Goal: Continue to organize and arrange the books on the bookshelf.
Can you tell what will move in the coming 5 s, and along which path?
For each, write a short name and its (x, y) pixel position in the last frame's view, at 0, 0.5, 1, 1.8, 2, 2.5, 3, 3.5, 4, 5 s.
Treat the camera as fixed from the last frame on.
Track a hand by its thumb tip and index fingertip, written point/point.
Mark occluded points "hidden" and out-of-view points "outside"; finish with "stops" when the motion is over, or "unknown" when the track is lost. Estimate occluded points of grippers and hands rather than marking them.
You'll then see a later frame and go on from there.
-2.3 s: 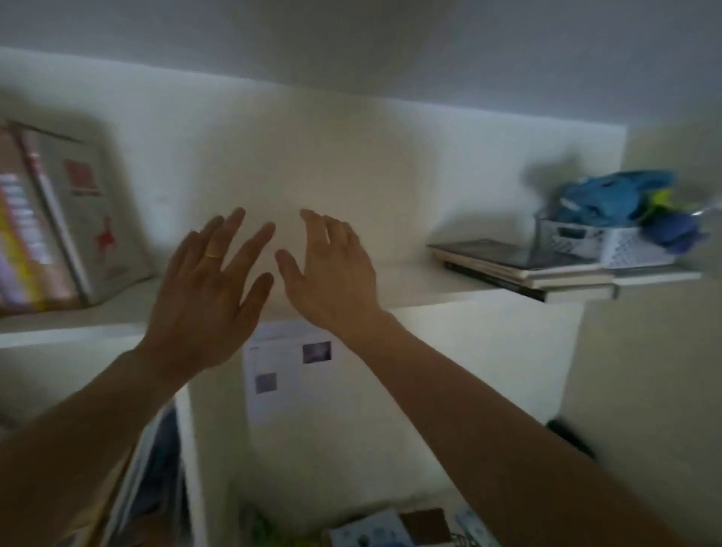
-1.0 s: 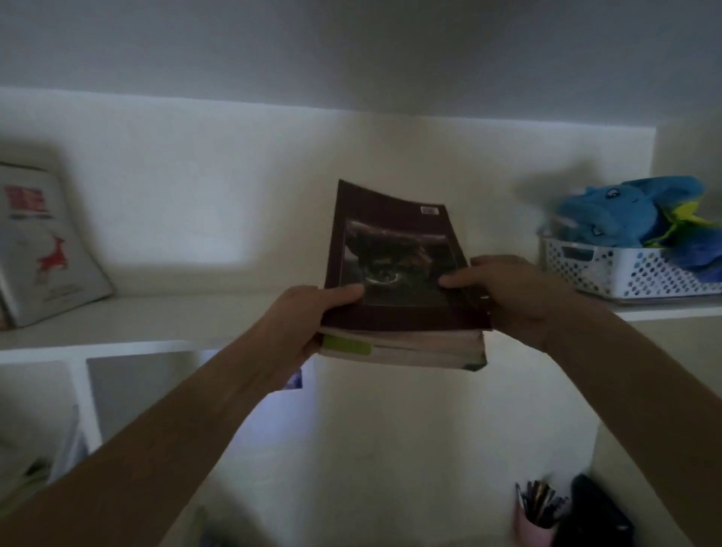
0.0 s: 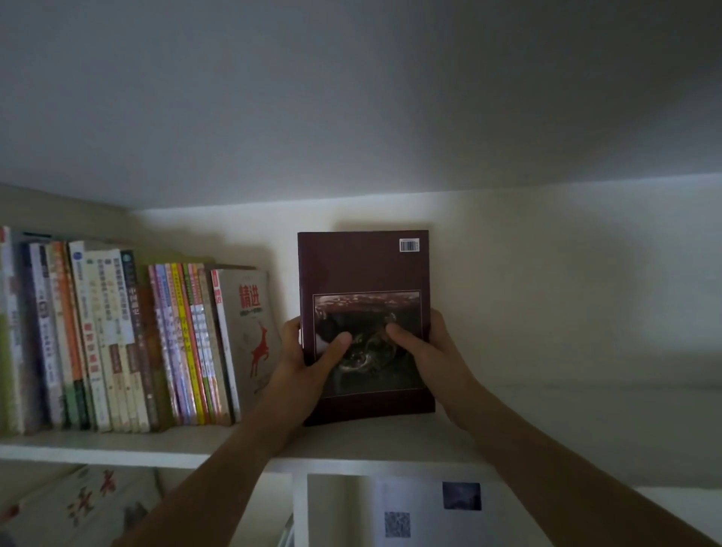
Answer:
stack of three books (maroon, pink and green covers): (365, 327) (372, 362) (378, 401) (313, 298) (317, 327) (294, 336) (252, 342) (265, 342) (281, 317) (215, 316)

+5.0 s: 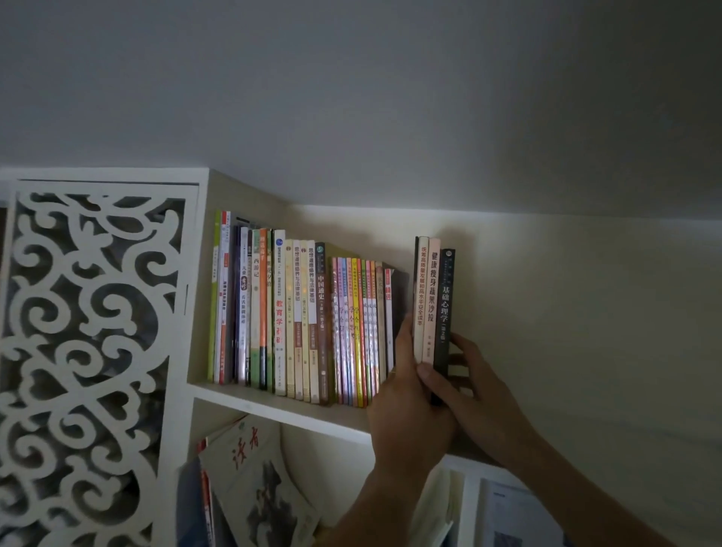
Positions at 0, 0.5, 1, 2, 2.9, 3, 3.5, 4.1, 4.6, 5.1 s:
stack of three books (maroon, pink and green covers): (433, 316) (432, 320) (424, 324) (237, 381) (76, 382) (79, 372) (104, 331) (285, 265) (305, 301) (279, 302)
bunch of cream, brown and colorful-spined books: (332, 325) (332, 325) (332, 325) (332, 325) (331, 322) (332, 323) (352, 324) (465, 340) (410, 339) (368, 330)
white book with a red deer, paired with a tan book: (390, 321) (390, 321) (390, 321) hidden hidden hidden (408, 319) hidden hidden hidden
left hand: (446, 366)/(407, 314) (459, 372)/(401, 314) (438, 369)/(393, 321) (353, 458)/(257, 354) (162, 457)/(110, 360) (160, 453)/(112, 357) (181, 402)/(111, 322) (324, 320)/(270, 264) (329, 341)/(286, 302) (314, 362)/(289, 305)
right hand: (422, 369)/(437, 325) (424, 370)/(436, 324) (422, 373)/(431, 332) (406, 348)/(408, 324) (275, 300)/(345, 242) (276, 300)/(348, 241) (290, 313)/(370, 241) (404, 325)/(477, 261) (354, 321)/(423, 255) (320, 331)/(421, 262)

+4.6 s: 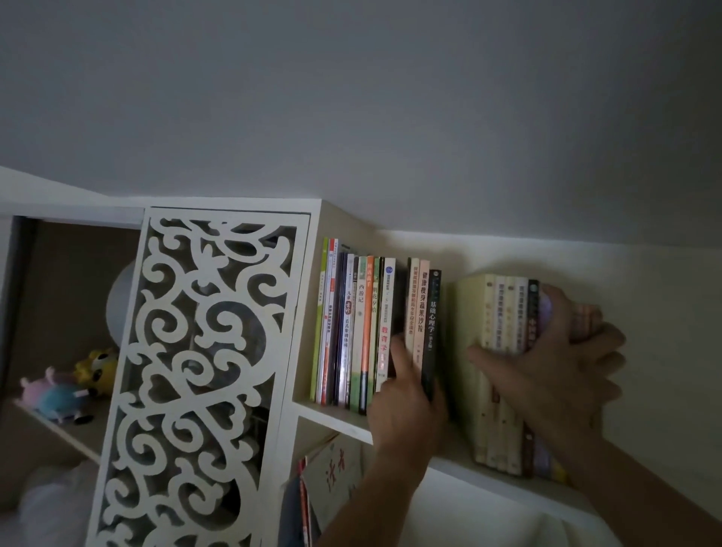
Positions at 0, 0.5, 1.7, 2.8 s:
stack of three books (maroon, pink and green covers): (424, 333) (413, 335) (411, 345) (411, 345)
bunch of cream, brown and colorful-spined books: (528, 378) (483, 365) (467, 358) (481, 366)
left hand: (434, 372)/(391, 329) (425, 393)/(400, 333) (376, 373)/(365, 336) (385, 371)/(371, 329)
right hand: (467, 355)/(544, 291) (435, 363)/(543, 298) (434, 403)/(532, 335) (405, 286)/(408, 263)

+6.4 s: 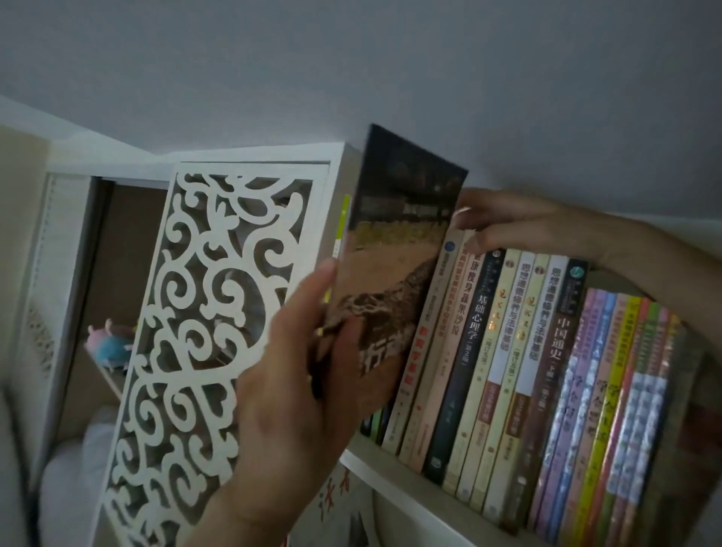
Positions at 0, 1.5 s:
thin book with a wildlife photo cover: (389, 282) (425, 265)
left hand: (354, 323)/(328, 260) (423, 319)/(419, 286)
right hand: (466, 255)/(435, 220) (457, 226)/(438, 225)

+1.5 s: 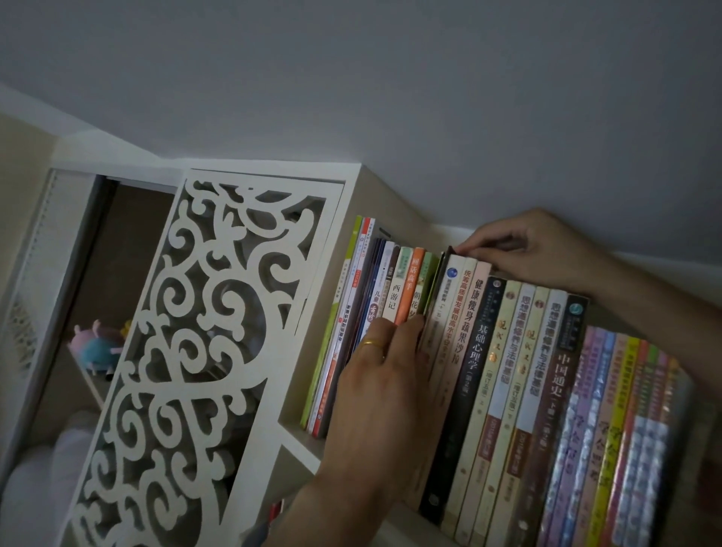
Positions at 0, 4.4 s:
thin book with a wildlife photo cover: (435, 293) (352, 331)
left hand: (434, 350)/(428, 314) (404, 342)/(356, 272)
right hand: (468, 255)/(449, 253) (423, 249)/(374, 203)

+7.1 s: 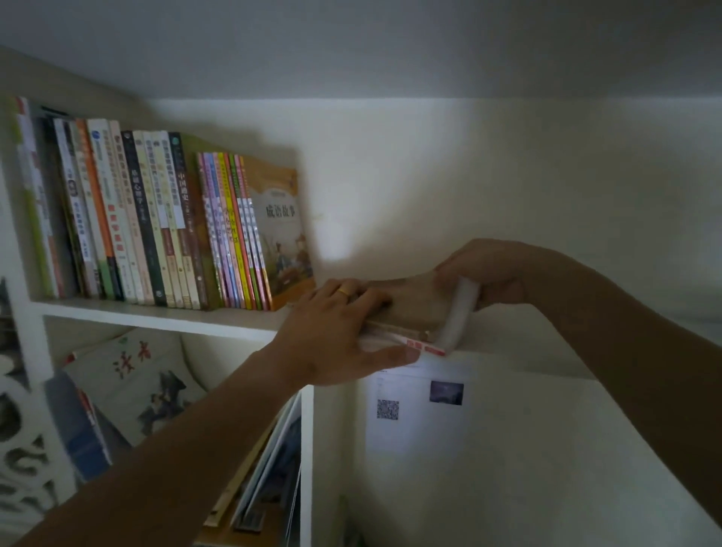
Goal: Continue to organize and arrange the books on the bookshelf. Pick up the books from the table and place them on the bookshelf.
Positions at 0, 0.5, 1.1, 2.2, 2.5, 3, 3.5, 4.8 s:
white book with a red deer, paired with a tan book: (412, 316) (304, 245) (287, 233) (295, 252) (295, 252) hidden hidden hidden
left hand: (410, 353)/(393, 295) (312, 229)/(279, 214) (281, 251)/(262, 203) (260, 344)/(255, 315) (344, 470)/(330, 429) outside outside outside
right hand: (436, 288)/(436, 285) (316, 254)/(322, 223) (276, 298)/(288, 224) (330, 386)/(343, 340) (375, 527)/(385, 482) outside outside outside

